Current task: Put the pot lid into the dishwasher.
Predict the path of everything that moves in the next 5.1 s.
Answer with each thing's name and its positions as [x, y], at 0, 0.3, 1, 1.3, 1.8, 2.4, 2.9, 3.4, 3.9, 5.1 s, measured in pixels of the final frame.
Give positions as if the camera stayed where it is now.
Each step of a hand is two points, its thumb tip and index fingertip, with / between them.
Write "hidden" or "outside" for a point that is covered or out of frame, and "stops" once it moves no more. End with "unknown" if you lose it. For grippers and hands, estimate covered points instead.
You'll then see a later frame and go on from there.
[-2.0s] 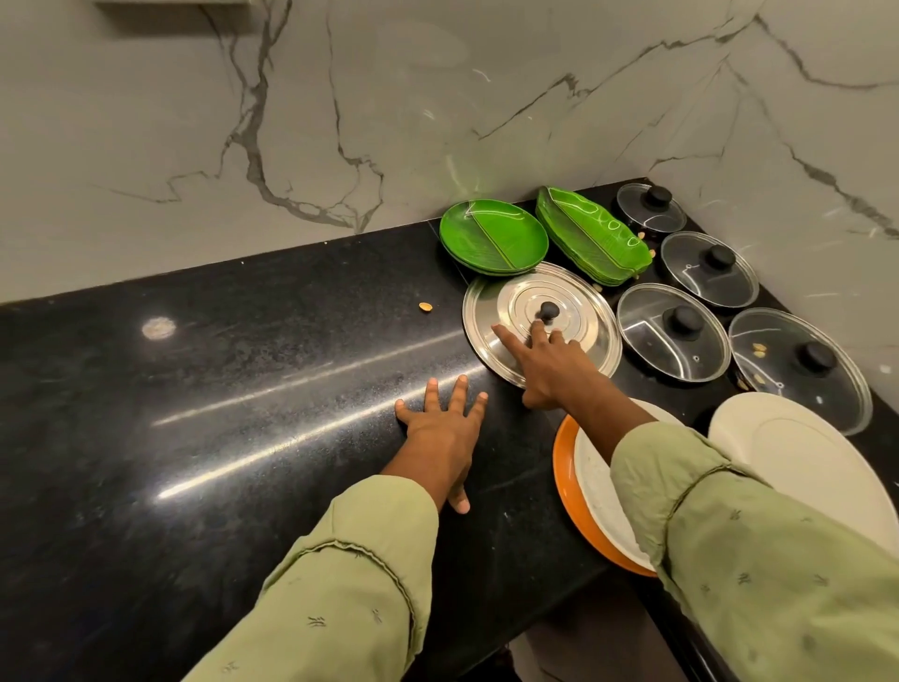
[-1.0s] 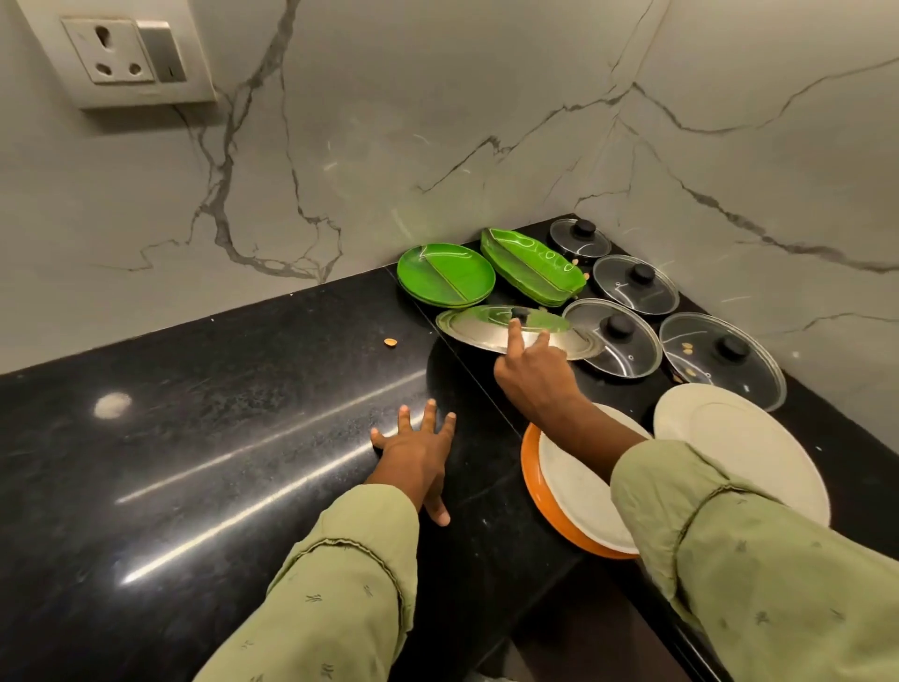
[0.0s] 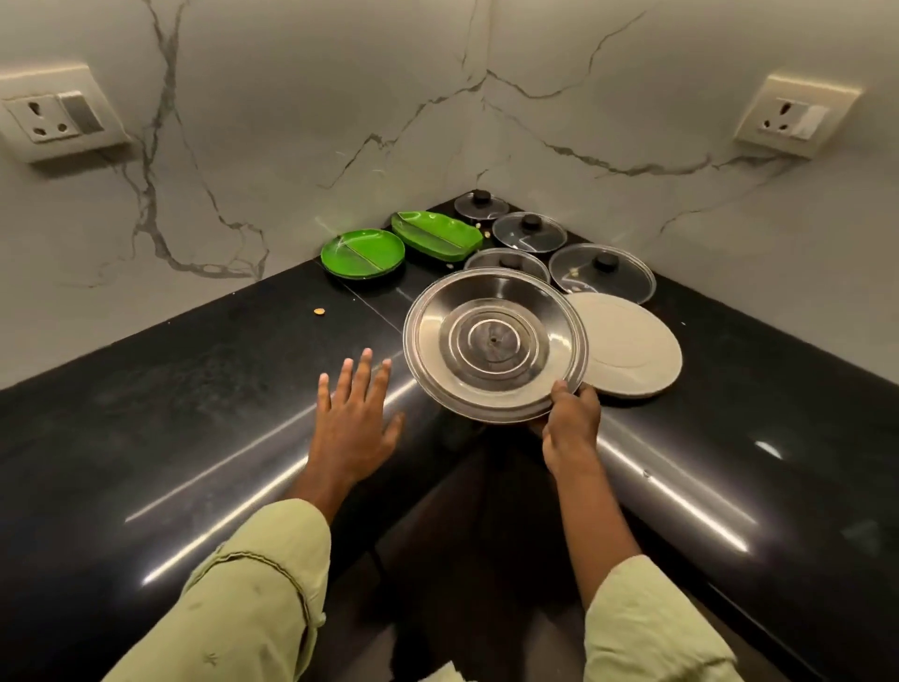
stainless steel pot lid: [494, 345] [551, 410] outside outside hidden hidden hidden outside outside outside
left hand: [402, 411]/[382, 356] [441, 513]/[419, 441] outside outside unknown
right hand: [555, 383]/[559, 374] [614, 470]/[617, 461] outside outside unknown

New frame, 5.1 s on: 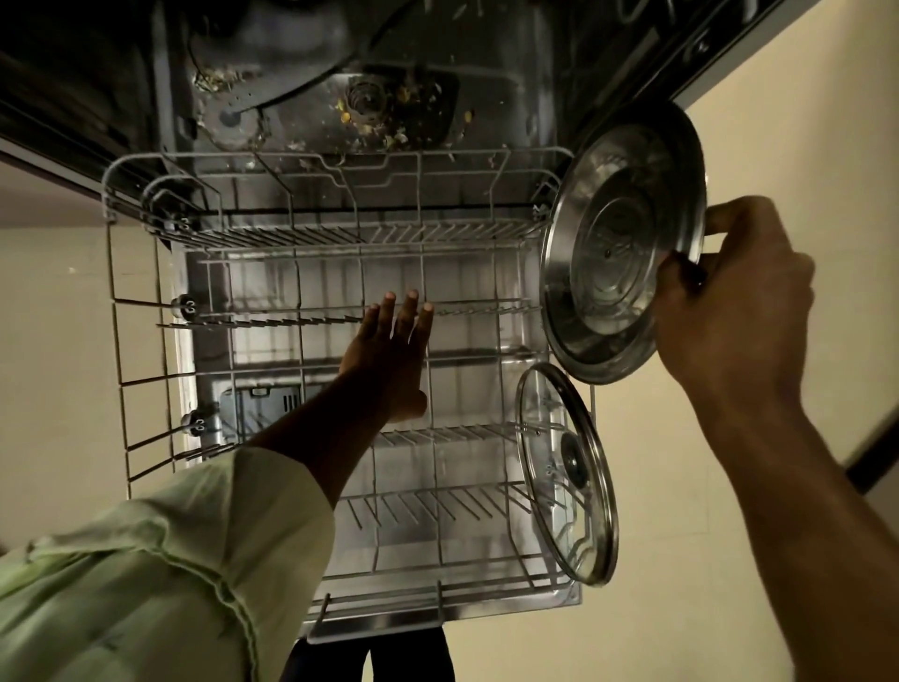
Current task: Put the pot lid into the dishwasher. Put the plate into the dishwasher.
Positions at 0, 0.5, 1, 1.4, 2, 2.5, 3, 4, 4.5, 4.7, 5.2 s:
stainless steel pot lid: [622, 246] [631, 251] [614, 259] [568, 255] [567, 247] stops
left hand: [421, 390]/[425, 298] [423, 390]/[425, 296] [423, 392]/[424, 296] [422, 394]/[425, 298] [396, 383]/[417, 305] [352, 435]/[371, 341] unknown
right hand: [670, 247]/[695, 219] [673, 277]/[701, 251] [656, 281]/[684, 252] [610, 234]/[613, 208] [583, 291]/[665, 210] [457, 422]/[497, 332] unknown

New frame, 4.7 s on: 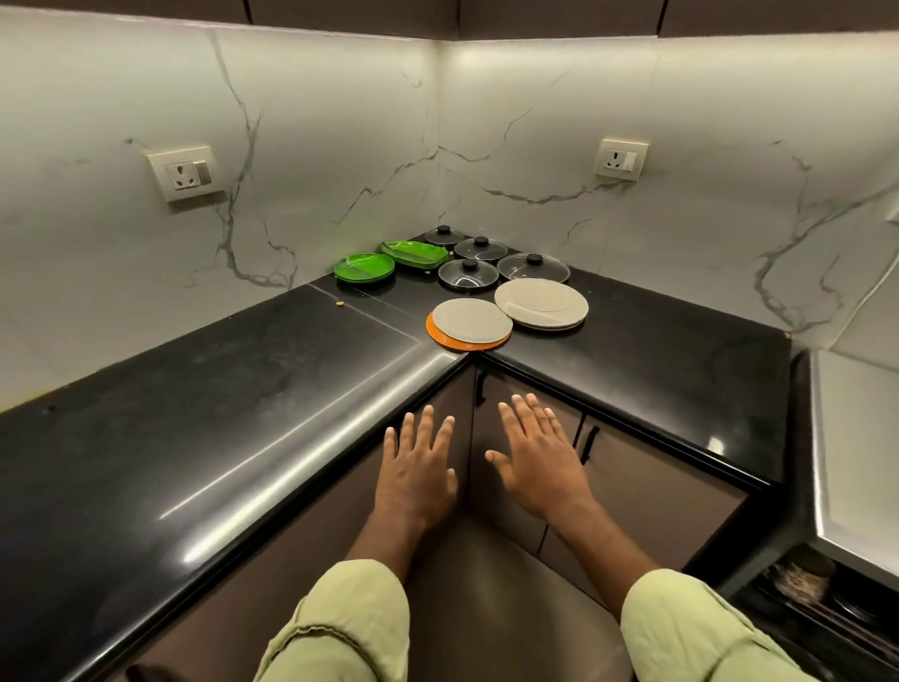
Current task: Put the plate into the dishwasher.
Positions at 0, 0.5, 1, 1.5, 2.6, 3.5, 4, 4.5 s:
white plate with pink roses: [541, 302] [541, 302] [541, 302] [541, 302] [559, 275] [607, 348] [639, 384] [668, 453]
left hand: [452, 464]/[448, 407] [446, 380]/[440, 340] [470, 352]/[469, 319] [514, 362]/[529, 339] [512, 366]/[528, 346] [528, 358]/[523, 330] [567, 405]/[560, 367] [582, 472]/[577, 419]
right hand: [487, 446]/[502, 394] [481, 366]/[491, 329] [496, 337]/[503, 306] [540, 325]/[546, 301] [576, 282]/[578, 274] [644, 373]/[639, 367] [683, 424]/[683, 414] [723, 520]/[721, 507]

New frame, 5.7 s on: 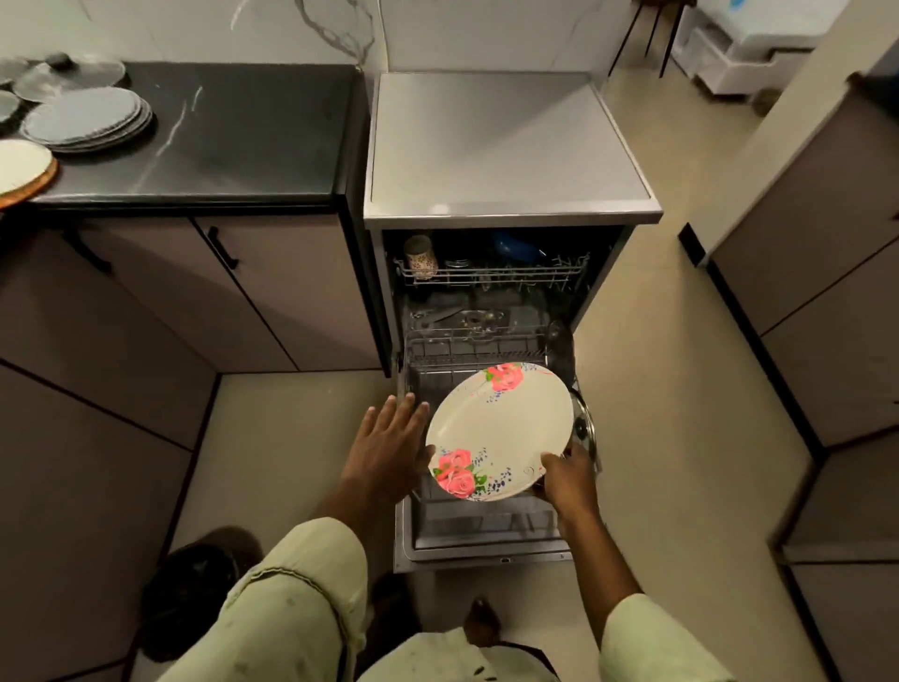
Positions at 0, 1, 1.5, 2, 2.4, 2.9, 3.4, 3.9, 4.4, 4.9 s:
white plate with pink roses: [500, 432] [537, 423] [564, 349] [561, 344] [559, 345] [553, 352] stops
left hand: [432, 440]/[423, 395] [487, 406]/[487, 386] [500, 395]/[503, 373] [505, 410]/[504, 376] [512, 409]/[505, 375] [512, 409]/[505, 376] [509, 399]/[507, 373] [485, 393]/[479, 370] [458, 389]/[442, 363] [426, 344]/[395, 313]
right hand: [541, 464]/[539, 435] [565, 407]/[560, 395] [575, 333]/[579, 334] [563, 322]/[572, 322] [561, 325]/[569, 326] [560, 340]/[563, 332] [529, 372]/[531, 359] [505, 389]/[510, 372] [471, 360]/[484, 342] [434, 325]/[439, 284]

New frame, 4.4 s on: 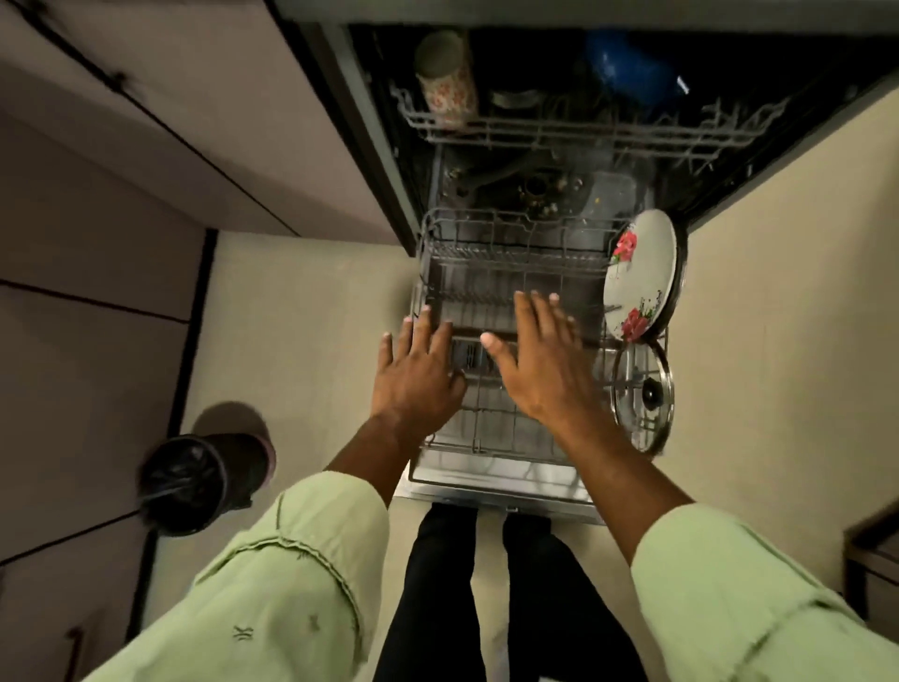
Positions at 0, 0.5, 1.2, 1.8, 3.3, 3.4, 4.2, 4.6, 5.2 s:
left hand: [462, 366]/[444, 311] [346, 380]/[281, 290] outside outside outside outside outside outside outside
right hand: [487, 330]/[523, 287] [356, 354]/[390, 224] unknown

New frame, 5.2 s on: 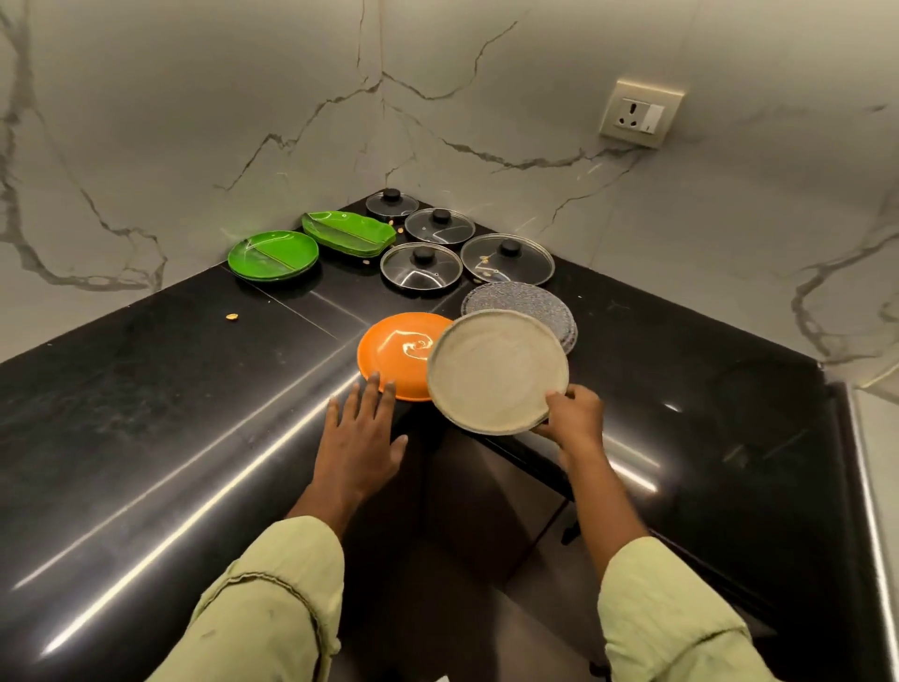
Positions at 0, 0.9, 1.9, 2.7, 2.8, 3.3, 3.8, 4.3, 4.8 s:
small cream speckled plate: [497, 371] [598, 577] outside outside outside outside outside outside outside
left hand: [409, 431]/[388, 373] outside/[475, 609] outside outside outside outside outside outside outside
right hand: [548, 396]/[543, 395] [679, 668]/[677, 654] outside outside outside outside outside outside outside

